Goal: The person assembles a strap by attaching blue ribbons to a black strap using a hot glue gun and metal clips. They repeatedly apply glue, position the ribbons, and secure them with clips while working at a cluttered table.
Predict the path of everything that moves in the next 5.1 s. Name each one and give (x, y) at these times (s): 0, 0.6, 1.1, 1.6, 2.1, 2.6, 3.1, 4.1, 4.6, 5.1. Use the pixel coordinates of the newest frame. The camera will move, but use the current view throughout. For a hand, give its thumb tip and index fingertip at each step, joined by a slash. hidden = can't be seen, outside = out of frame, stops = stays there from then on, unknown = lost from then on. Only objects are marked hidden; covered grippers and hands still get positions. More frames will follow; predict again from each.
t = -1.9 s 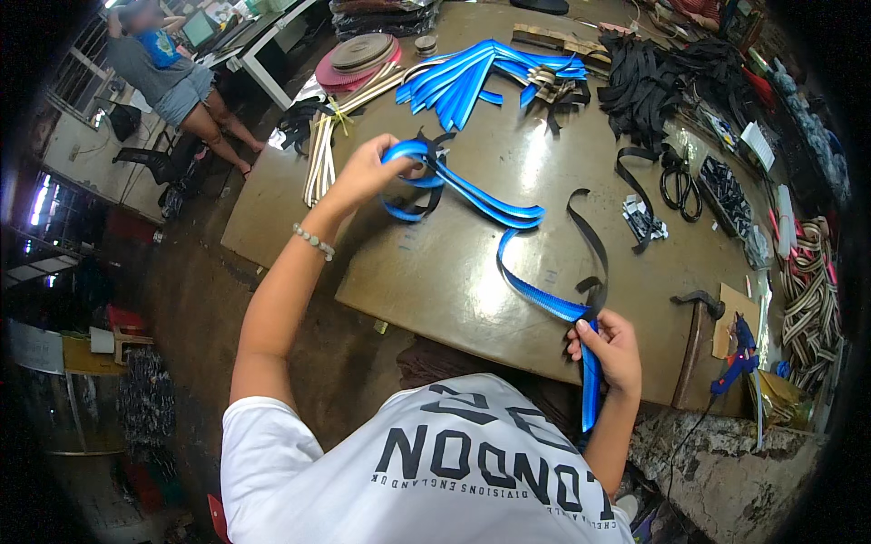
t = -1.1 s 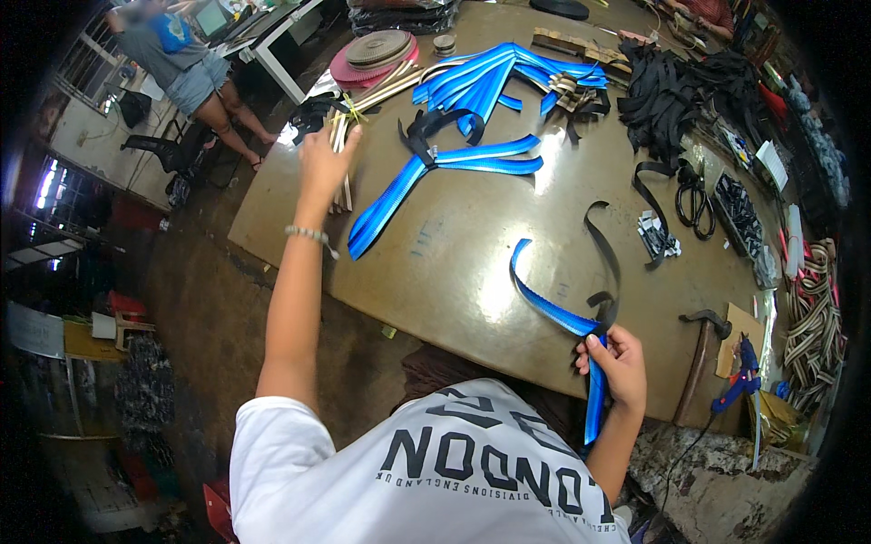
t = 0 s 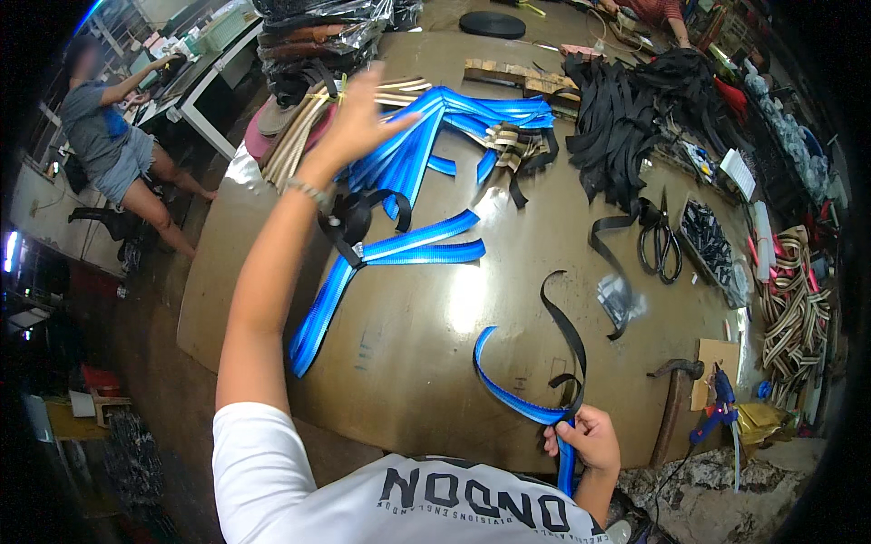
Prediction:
bunch of blue ribbons with black loops: (354, 254) (354, 254) (354, 254) (354, 254) (354, 254) (354, 254) (354, 254) (354, 254) (357, 269) (384, 271)
tied bundle of beige striped ribbons: (335, 98) (350, 105) (358, 99) (301, 72) (300, 88) stops
stack of blue V-shaped ribbons: (435, 116) (447, 140) (445, 131) (445, 131) (449, 125) (447, 132) (441, 133) (239, 280) (233, 312) (233, 312)
left hand: (415, 121)/(375, 63) (450, 160)/(438, 108) (348, 114)/(361, 72) (301, 93)/(295, 59) (437, 113)/(428, 101) (436, 96)/(418, 105) (437, 151)/(416, 129) (255, 283)/(239, 292) (335, 323)/(308, 317) (378, 305)/(348, 294)

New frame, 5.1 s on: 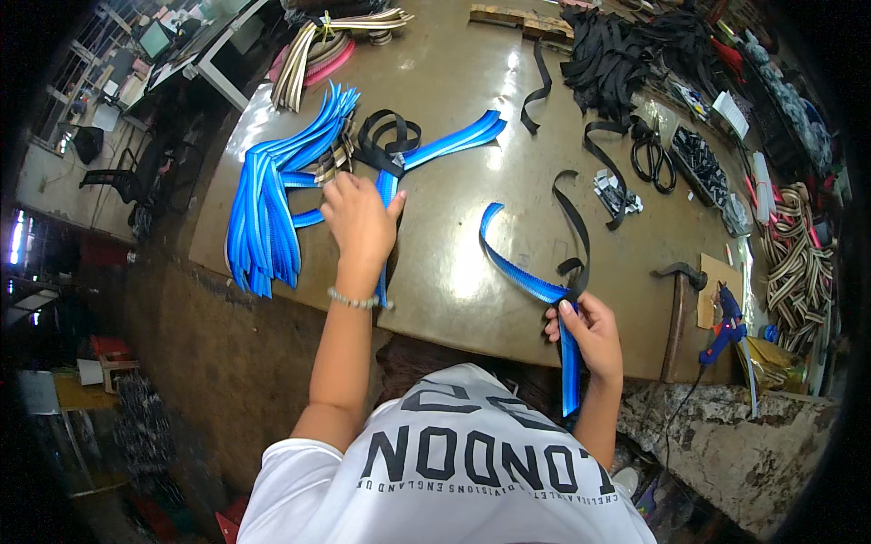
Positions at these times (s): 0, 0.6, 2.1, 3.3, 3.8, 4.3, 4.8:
bunch of blue ribbons with black loops: (396, 163) (462, 11) (406, 50) stops
blue V ribbon with attached black strap: (568, 296) (572, 297) (516, 271) stops
black webbing strap: (603, 159) (603, 159) (603, 159) (603, 159) (631, 133) hidden hidden
left hand: (390, 194)/(362, 185) (461, 8)/(455, 12) (481, 265)/(481, 241) (499, 279)/(519, 264) (500, 279)/(514, 264) stops
right hand: (561, 305)/(554, 307) (563, 303)/(561, 309) (538, 219)/(539, 186) (512, 387)/(499, 371) (664, 118)/(660, 106) outside (735, 356)/(733, 382)

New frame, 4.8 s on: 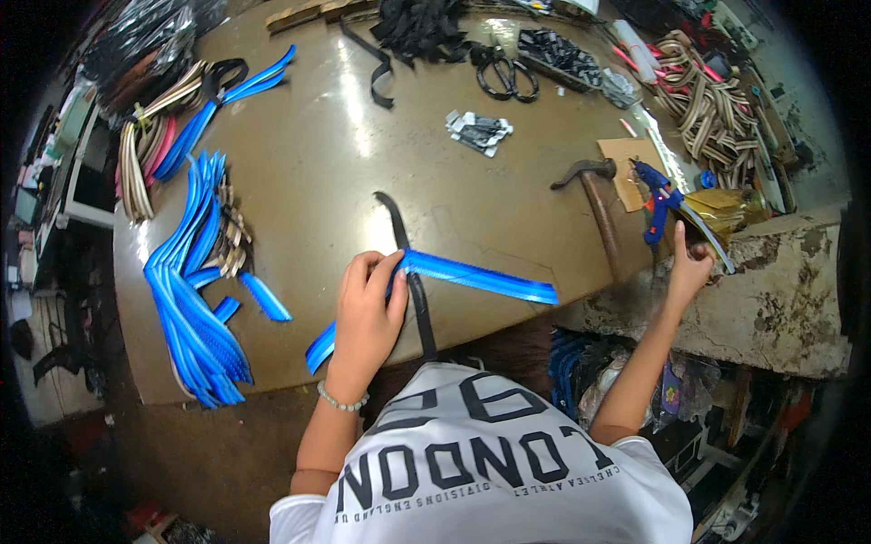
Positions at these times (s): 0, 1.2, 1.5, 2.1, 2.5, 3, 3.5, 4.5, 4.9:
blue hot glue gun: (661, 199) (476, 261) (622, 166) (662, 200) stops
strip of black-and-white labels: hidden hidden hidden (492, 126) (495, 101) (440, 299) (417, 304) (440, 300) (442, 307)
left hand: (400, 277)/(399, 257) (393, 282)/(395, 260) (394, 281)/(396, 262) (391, 281)/(392, 260) (380, 280)/(379, 259) (433, 306)/(431, 293) (391, 276)/(387, 275) (428, 309)/(424, 300) (428, 317)/(425, 305)
right hand: (682, 221)/(692, 244) (476, 275)/(488, 249) (618, 183)/(619, 183) (515, 131)/(514, 122) (503, 104)/(504, 98) (453, 316)/(448, 298) (438, 329)/(434, 316) (451, 315)/(440, 293) (448, 314)/(440, 301)

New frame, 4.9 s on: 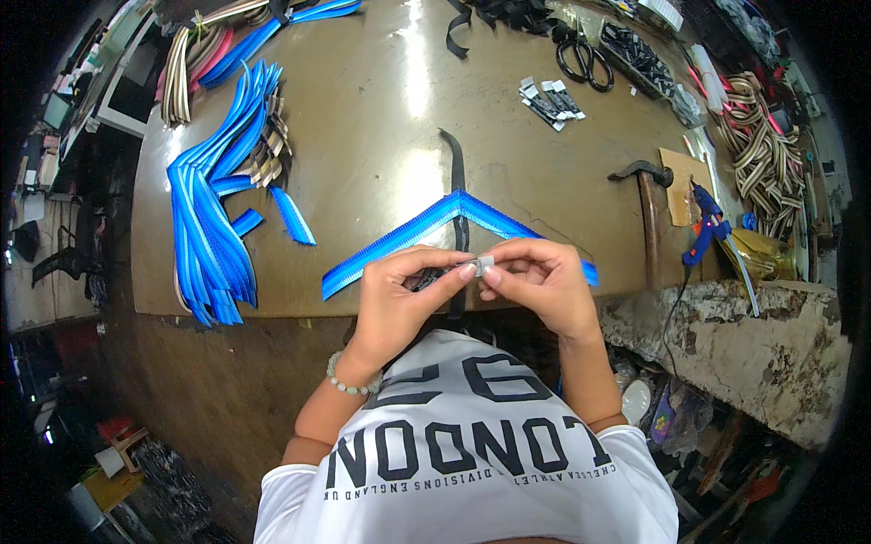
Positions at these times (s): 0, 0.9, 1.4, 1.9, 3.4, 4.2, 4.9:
blue V ribbon with attached black strap: (460, 201) (461, 198) (461, 202) (465, 205) (453, 201) outside (283, 30)
claw hammer with wooden handle: (648, 205) (648, 205) (648, 205) (648, 205) (487, 195) (653, 216) (635, 209)
strip of black-and-white labels: (482, 265) (455, 207) (458, 205) (434, 227) hidden hidden hidden
left hand: (465, 272)/(463, 259) (448, 213)/(438, 211) (448, 212)/(442, 207) (448, 217)/(446, 208) (447, 209)/(431, 191) outside (418, 7)/outside
right hand: (487, 274)/(480, 259) (462, 206)/(477, 211) (481, 253)/(499, 237) (471, 186)/(462, 178) (497, 219)/(515, 228) (650, 225)/(658, 241) (636, 225)/(651, 233)

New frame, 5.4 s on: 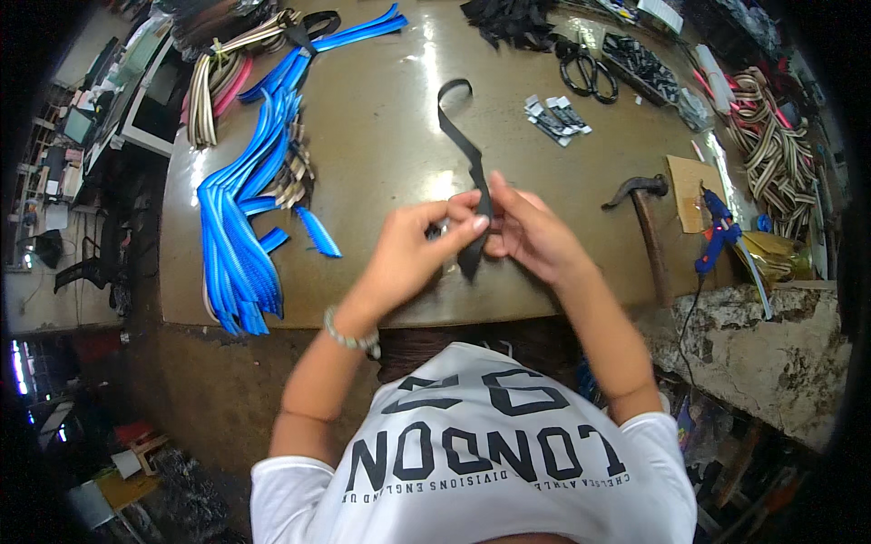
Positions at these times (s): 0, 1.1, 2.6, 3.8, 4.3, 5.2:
black webbing strap: (475, 166) (458, 190) (462, 196) (459, 187) stops
blue hot glue gun: (719, 228) (718, 227) (531, 180) (713, 218) stops
strip of black-and-white labels: (435, 230) (420, 264) (421, 269) (400, 219) (419, 212) (425, 218)
left hand: (474, 224)/(468, 228) (462, 288)/(461, 245) (462, 292)/(460, 251) (426, 222)/(418, 197) (446, 210)/(433, 210) (449, 225)/(449, 216)
right hand: (494, 180)/(468, 201) (706, 240)/(717, 270) (544, 195)/(551, 162) (489, 226)/(463, 158) (477, 210)/(482, 201) (627, 214)/(644, 219)

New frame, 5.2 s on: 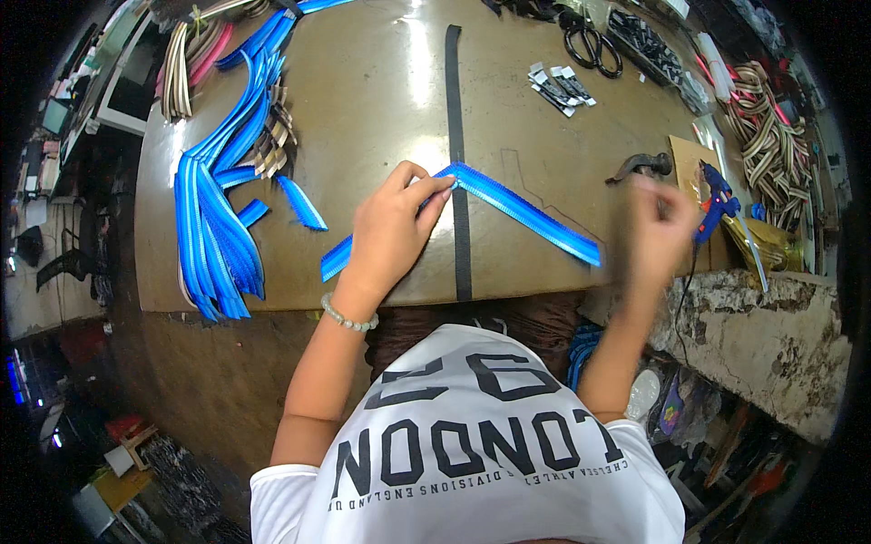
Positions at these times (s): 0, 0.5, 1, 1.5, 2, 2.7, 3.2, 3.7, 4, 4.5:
blue hot glue gun: (719, 201) (617, 150) (522, 148) (573, 184) (718, 217) stops
strip of black-and-white labels: (419, 187) (423, 191) (422, 193) (420, 194) (418, 194) (423, 208) (426, 219) (422, 185) (426, 193) (429, 195)
small black label: hidden hidden hidden hidden hidden (662, 65) (468, 198) (452, 179) (455, 185) (458, 188)
left hand: (446, 195)/(446, 185) (447, 194)/(439, 177) (445, 193)/(438, 178) (445, 193)/(439, 175) (436, 194)/(434, 178) (441, 196)/(436, 179) (461, 208)/(458, 211) (446, 181)/(431, 172) (450, 191)/(439, 179) (449, 196)/(447, 181)
right hand: (630, 191)/(646, 197) (620, 164)/(627, 160) (518, 156)/(535, 145) (600, 192)/(597, 191) (676, 200)/(682, 212) (660, 66)/(662, 62) (495, 235)/(487, 209) (493, 229)/(491, 213) (485, 308)/(458, 286) (482, 226)/(462, 211)

